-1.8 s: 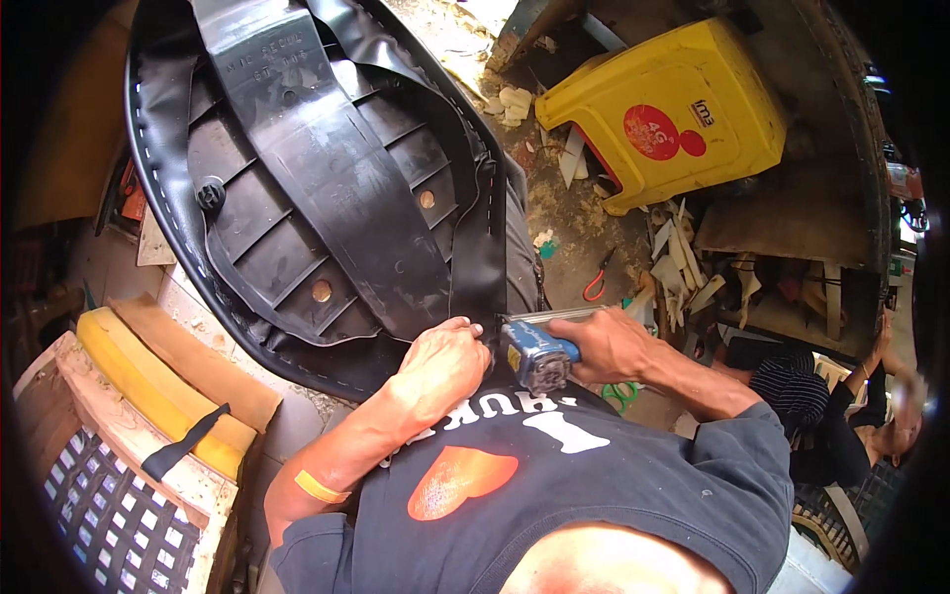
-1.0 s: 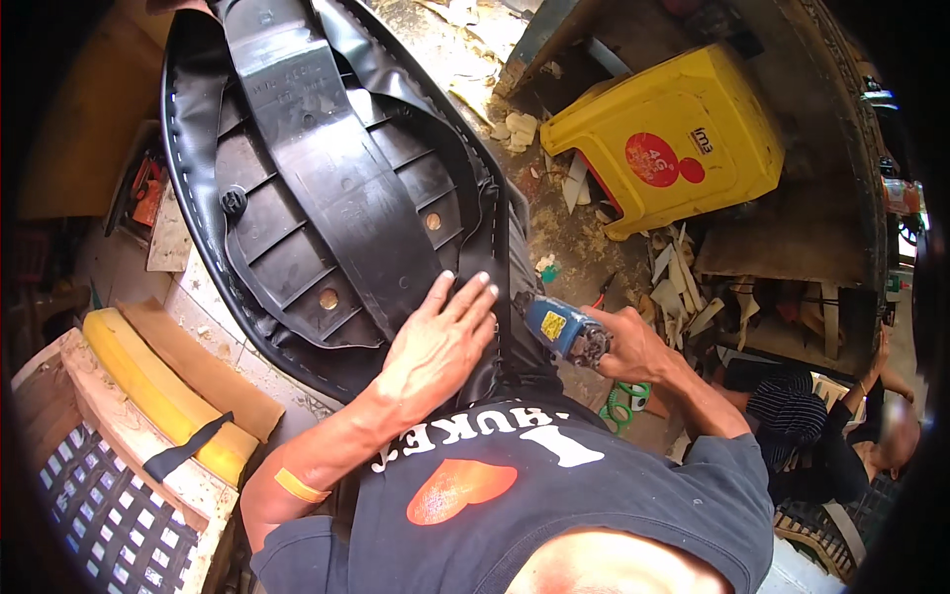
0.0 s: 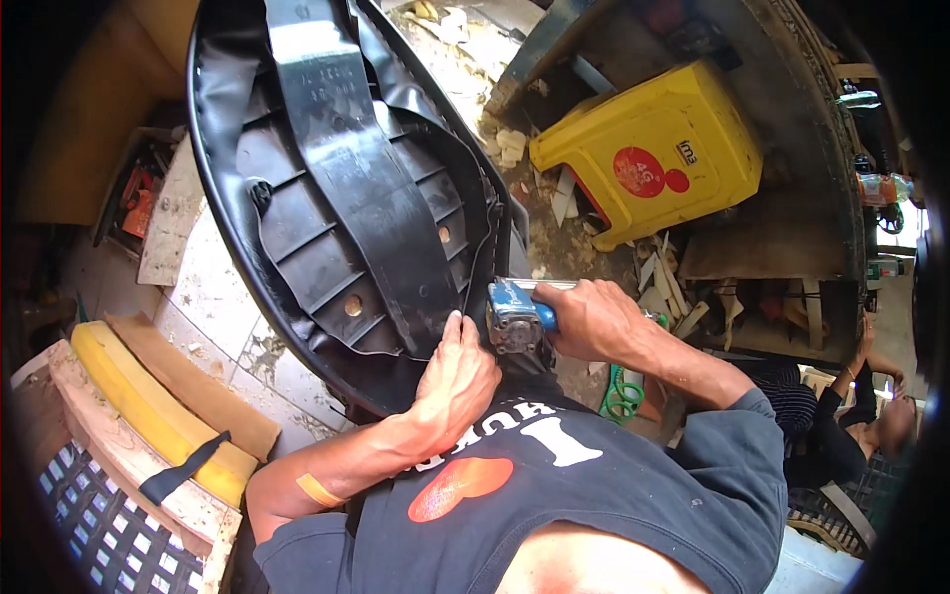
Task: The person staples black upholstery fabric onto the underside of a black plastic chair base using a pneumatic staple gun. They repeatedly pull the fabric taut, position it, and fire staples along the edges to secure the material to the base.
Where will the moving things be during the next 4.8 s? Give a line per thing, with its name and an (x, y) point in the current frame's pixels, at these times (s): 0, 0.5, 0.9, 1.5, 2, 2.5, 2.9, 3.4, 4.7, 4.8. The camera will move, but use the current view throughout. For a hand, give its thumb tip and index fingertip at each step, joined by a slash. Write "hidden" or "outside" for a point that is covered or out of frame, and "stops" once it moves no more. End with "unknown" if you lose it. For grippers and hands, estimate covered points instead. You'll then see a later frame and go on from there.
black upholstered seat base: (353, 200) (351, 202) (346, 193) (349, 180) (332, 184) (344, 185) (333, 177) stops
blue pneumatic staple gun: (527, 315) (526, 315) (642, 269) (628, 213) (659, 317) (648, 311) (657, 298) (588, 234) (547, 252) (546, 249)
left hand: (473, 374)/(466, 361) (476, 378)/(468, 367) (531, 348)/(530, 294) (565, 307)/(516, 310) (529, 395)/(534, 361) (553, 385)/(559, 351) (602, 347)/(587, 304) (583, 303)/(559, 316) (549, 279)/(532, 303) (548, 279)/(532, 304)
right hand: (561, 328)/(543, 300) (558, 331)/(547, 307) (611, 308)/(604, 283) (648, 233)/(638, 261) (655, 312)/(651, 318) (643, 308)/(643, 323) (653, 298)/(649, 314) (574, 213)/(563, 217) (687, 56)/(691, 61) (705, 77)/(709, 79)

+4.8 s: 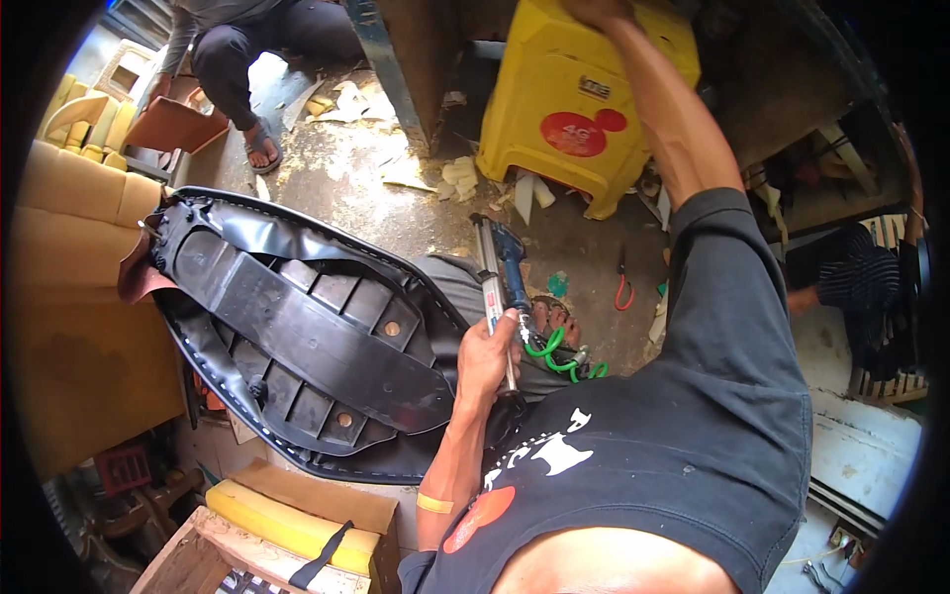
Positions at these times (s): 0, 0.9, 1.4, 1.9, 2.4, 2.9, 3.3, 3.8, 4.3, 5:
black upholstered seat base: (309, 339) (309, 339) (309, 339) (309, 339) (309, 339) (309, 339) (309, 339) (309, 339) (332, 337) (348, 320)
blue pneumatic staple gun: (502, 279) (494, 275) (496, 276) (488, 274) (496, 276) (504, 272) (552, 244) (558, 223) (558, 311) (521, 342)
strip of staples: hidden hidden hidden (247, 96) (435, 208) (485, 214) hidden hidden hidden hidden
left hand: (514, 308)/(517, 333) (516, 304)/(520, 333) (517, 301)/(522, 336) (519, 298)/(528, 325) (524, 305)/(529, 329) (536, 316)/(524, 328) (547, 356)/(528, 353) (346, 246)/(390, 202) (487, 438)/(488, 392) (503, 430)/(497, 431)
right hand: outside outside (299, 138)/(309, 130) (259, 123)/(258, 88) (423, 189)/(430, 187) (484, 225)/(461, 199) (576, 193)/(553, 217) (613, 204)/(573, 242) (568, 338)/(550, 316) (543, 350)/(513, 325)

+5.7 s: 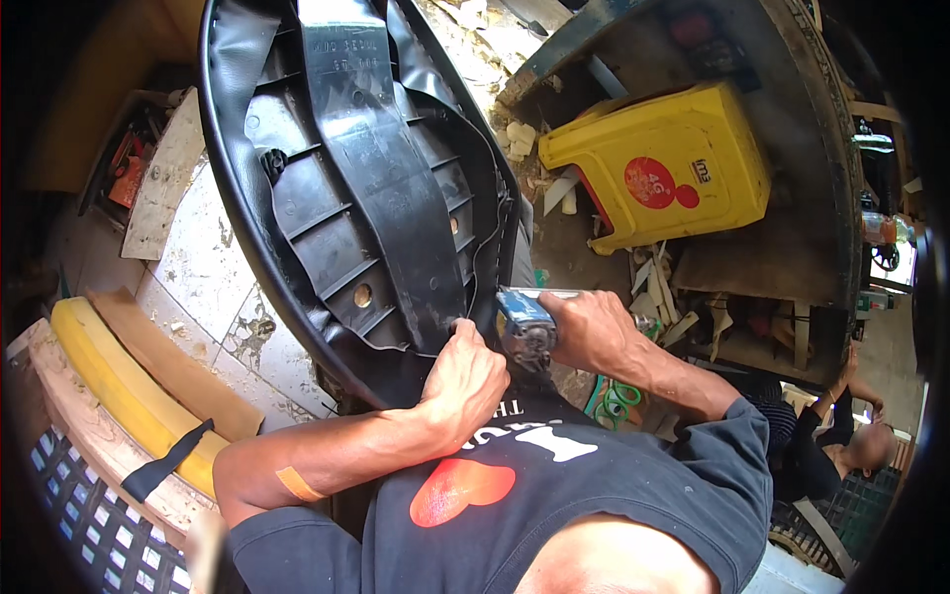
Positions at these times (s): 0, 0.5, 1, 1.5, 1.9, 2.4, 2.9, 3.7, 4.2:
black upholstered seat base: (368, 186) (365, 185) (360, 182) (353, 183) (341, 172) (336, 176) (344, 177) (351, 179) (400, 176)
blue pneumatic staple gun: (533, 322) (534, 334) (539, 342) (570, 337) (564, 324) (546, 352) (506, 350) (507, 355) (586, 347)
left hand: (474, 387)/(466, 380) (473, 384)/(460, 381) (469, 381)/(455, 379) (477, 380)/(455, 370) (472, 352)/(481, 328) (451, 368)/(442, 361) (449, 369)/(444, 351) (449, 361)/(447, 349) (414, 237)/(438, 172)
right hand: (555, 337)/(548, 307) (551, 352)/(545, 322) (556, 357)/(545, 326) (577, 354)/(562, 319) (557, 343)/(562, 317) (550, 366)/(545, 333) (536, 364)/(525, 338) (536, 364)/(525, 341) (578, 356)/(598, 345)

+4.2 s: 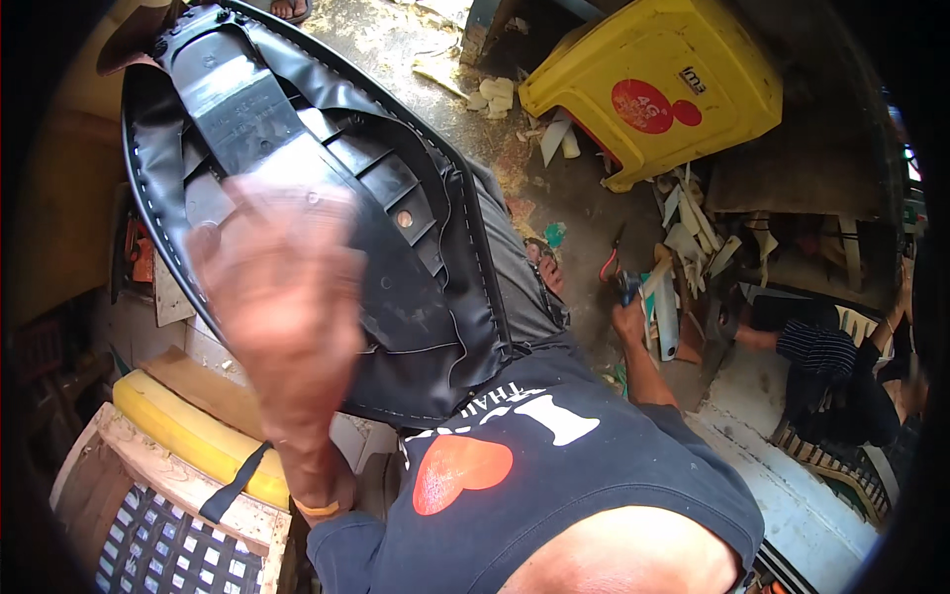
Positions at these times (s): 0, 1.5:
black upholstered seat base: (304, 215) (404, 214)
left hand: (344, 260)/(333, 198) (197, 292)/(230, 278)
right hand: (619, 303)/(639, 287) (475, 100)/(422, 90)

